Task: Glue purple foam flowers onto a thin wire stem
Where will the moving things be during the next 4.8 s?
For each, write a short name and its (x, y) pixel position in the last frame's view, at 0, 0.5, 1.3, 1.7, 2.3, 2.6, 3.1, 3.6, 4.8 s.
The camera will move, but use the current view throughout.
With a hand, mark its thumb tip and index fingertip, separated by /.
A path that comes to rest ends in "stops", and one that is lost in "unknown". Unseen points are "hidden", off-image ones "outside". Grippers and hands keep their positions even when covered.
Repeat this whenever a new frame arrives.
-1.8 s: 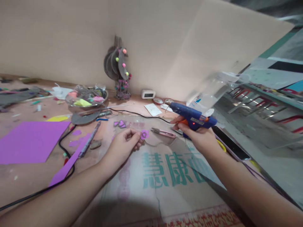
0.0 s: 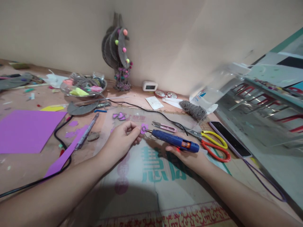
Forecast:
blue hot glue gun: (174, 141) (174, 140) (174, 142) (183, 136) (175, 142) (200, 130) (176, 95) (172, 100) (172, 100)
left hand: (143, 127)/(140, 132) (143, 127)/(140, 132) (143, 126)/(140, 132) (143, 126)/(140, 132) (143, 126)/(140, 133) (143, 126)/(140, 131) (145, 126)/(142, 133) (145, 127)/(142, 133) (146, 132)/(145, 138)
right hand: (164, 146)/(171, 148) (164, 146)/(171, 148) (165, 148)/(170, 147) (173, 141)/(175, 143) (166, 148)/(173, 149) (186, 135)/(182, 137) (171, 100)/(172, 101) (184, 109)/(183, 110) (165, 128)/(161, 125)

